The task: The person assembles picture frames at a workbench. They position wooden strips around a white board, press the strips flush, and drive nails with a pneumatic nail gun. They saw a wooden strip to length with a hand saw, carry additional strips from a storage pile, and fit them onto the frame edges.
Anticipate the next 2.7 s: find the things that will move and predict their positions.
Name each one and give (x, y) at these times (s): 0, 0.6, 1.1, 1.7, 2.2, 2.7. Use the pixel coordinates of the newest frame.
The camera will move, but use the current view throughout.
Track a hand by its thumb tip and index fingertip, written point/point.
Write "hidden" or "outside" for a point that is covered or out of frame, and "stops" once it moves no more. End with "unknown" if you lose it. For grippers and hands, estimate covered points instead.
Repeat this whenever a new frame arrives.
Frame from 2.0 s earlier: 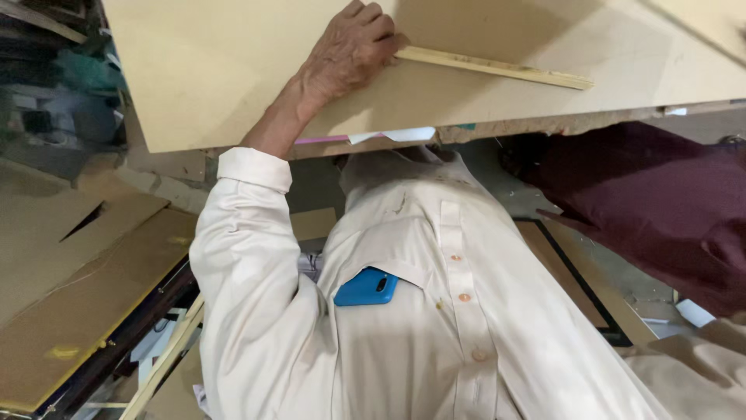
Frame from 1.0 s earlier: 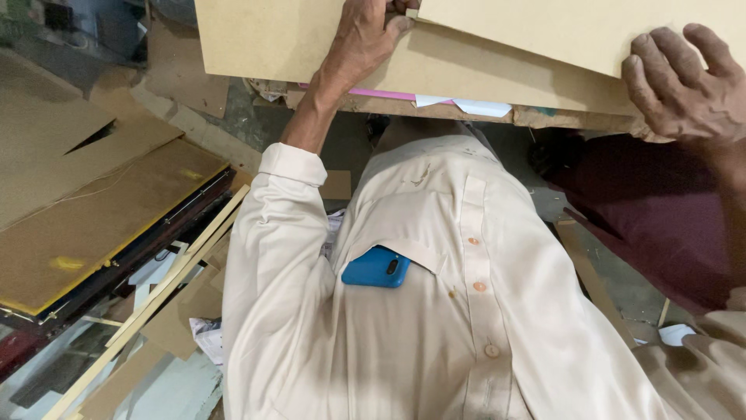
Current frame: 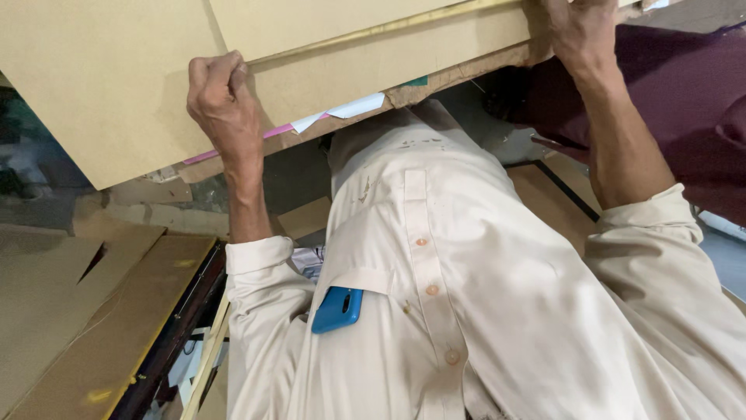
thin tan MDF board: (350, 14) (348, 25) (354, 16) outside outside (398, 7)
thin pale wooden strip: (390, 27) (381, 33) (383, 30) (383, 23) (389, 23) (407, 26)
left hand: (239, 67)/(238, 54) (238, 61)/(240, 51) (238, 58)/(240, 50) (238, 54)/(237, 45) (248, 55)/(232, 48) (269, 85)/(236, 51)

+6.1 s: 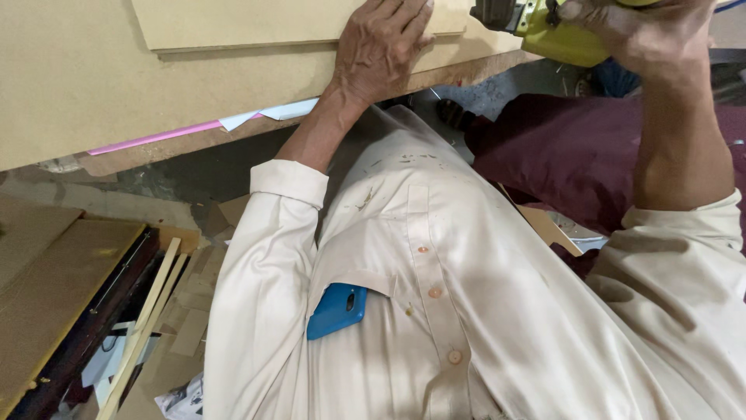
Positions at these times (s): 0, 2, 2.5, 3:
thin tan MDF board: (286, 19) (284, 30) (278, 33) (260, 29)
thin pale wooden strip: (305, 47) (310, 43) (310, 47) (277, 41)
yellow-green pneumatic nail gun: (571, 33) hidden hidden (520, 31)
left hand: (425, 39)/(427, 2) (439, 40)/(439, 12) (424, 39)/(428, 17) (372, 35)/(361, 13)

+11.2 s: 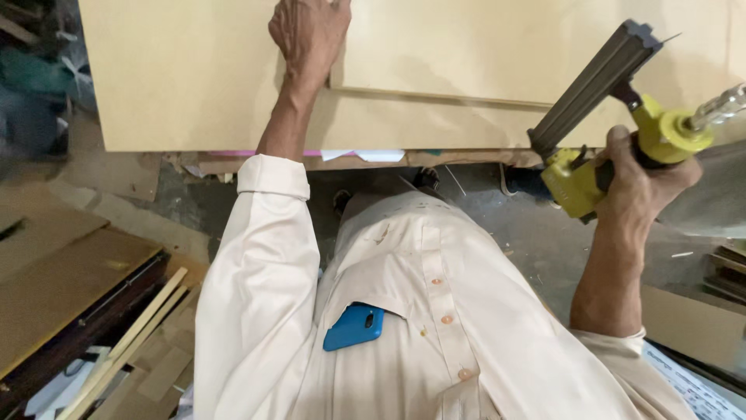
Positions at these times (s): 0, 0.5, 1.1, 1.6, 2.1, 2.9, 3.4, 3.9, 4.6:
thin tan MDF board: (449, 41) (425, 35) (302, 66) (408, 69) (376, 73) (398, 36) stops
thin pale wooden strip: (443, 98) (419, 106) hidden hidden hidden hidden hidden hidden hidden
yellow-green pneumatic nail gun: (612, 146) (641, 131) (636, 91) (675, 105) (661, 15) (678, 2) stops
thin pale wooden strip: hidden hidden hidden hidden hidden hidden hidden outside (482, 46)
left hand: outside/(320, 1) outside (428, 47)/(433, 21) (531, 132)/(544, 98) (388, 170)/(408, 136) outside outside unknown
right hand: (612, 131)/(623, 126) (622, 136)/(648, 125) (630, 87)/(644, 84) (705, 73)/(699, 81) (700, 10)/(669, 26) outside unknown

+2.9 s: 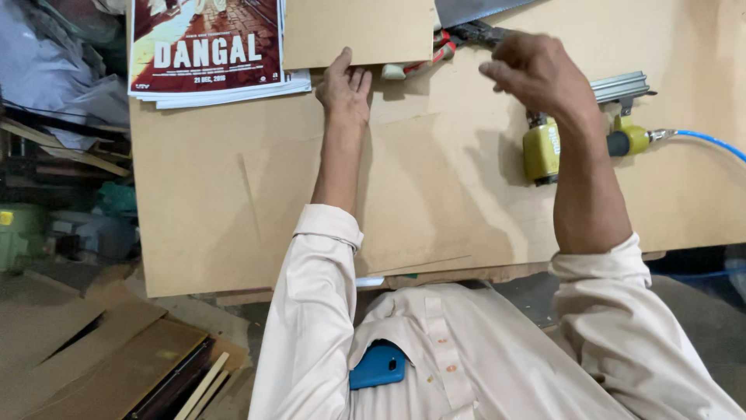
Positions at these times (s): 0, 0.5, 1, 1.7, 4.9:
thin pale wooden strip: hidden hidden (669, 120) (446, 191) (409, 172)
tan MDF board with wooden edging: (359, 29) hidden hidden (297, 26) (297, 26)
left hand: (348, 45)/(343, 57) outside unknown

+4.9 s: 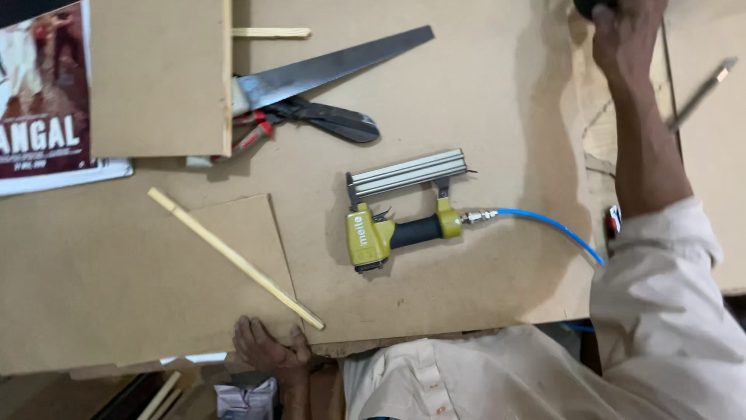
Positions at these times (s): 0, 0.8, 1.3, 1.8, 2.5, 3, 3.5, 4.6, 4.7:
thin tan MDF board: (175, 280) (175, 280) (175, 280) (198, 297) (188, 294) (211, 294) (223, 268) (222, 240) (221, 242)
thin pale wooden strip: (235, 258) (235, 258) (267, 253) (288, 270) (308, 252) (310, 267) (257, 322) (250, 277) (248, 276)
left hand: (294, 325)/(254, 318) (251, 323)/(214, 310) (227, 197)/(220, 184) (142, 227)/(147, 220) (150, 306)/(124, 298) (130, 275)/(126, 281) (127, 230)/(126, 233) (168, 282)/(159, 263) (169, 283)/(162, 263)
right hand: (596, 33)/(600, 18) (368, 214)/(362, 196) (303, 341)/(297, 322) (340, 324)/(336, 309) (359, 292)/(356, 283) (371, 304)/(369, 296) (344, 324)/(333, 308) (335, 299)/(338, 283) (335, 300)/(339, 279)

